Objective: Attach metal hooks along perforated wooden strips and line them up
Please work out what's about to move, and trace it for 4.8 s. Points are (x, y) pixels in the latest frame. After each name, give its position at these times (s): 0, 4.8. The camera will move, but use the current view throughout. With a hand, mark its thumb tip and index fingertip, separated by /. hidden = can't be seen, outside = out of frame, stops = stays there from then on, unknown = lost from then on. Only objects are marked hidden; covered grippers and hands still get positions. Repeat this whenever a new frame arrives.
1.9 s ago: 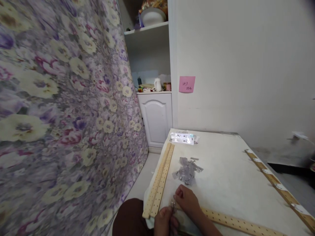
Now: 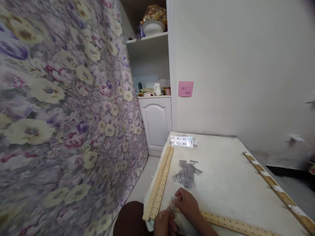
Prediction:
right hand: (178, 201)/(177, 198) (210, 184)/(208, 189)

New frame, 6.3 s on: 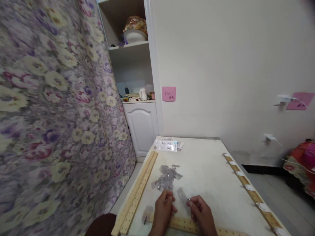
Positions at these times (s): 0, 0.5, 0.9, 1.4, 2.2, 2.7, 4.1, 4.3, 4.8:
metal hook with clear adhesive pad: (187, 203) (181, 212) (178, 213) (181, 217) (181, 224) (166, 226) (165, 222) stops
left hand: (172, 195)/(174, 197) (177, 207)/(176, 213) (173, 209)/(172, 214) (176, 214)/(175, 220) (178, 228)/(181, 235) unknown
right hand: (188, 200)/(189, 205) (184, 209)/(184, 209) (183, 208)/(183, 212) (184, 211)/(183, 207) (184, 214)/(183, 216) (170, 216)/(167, 217) (168, 215)/(164, 211) stops

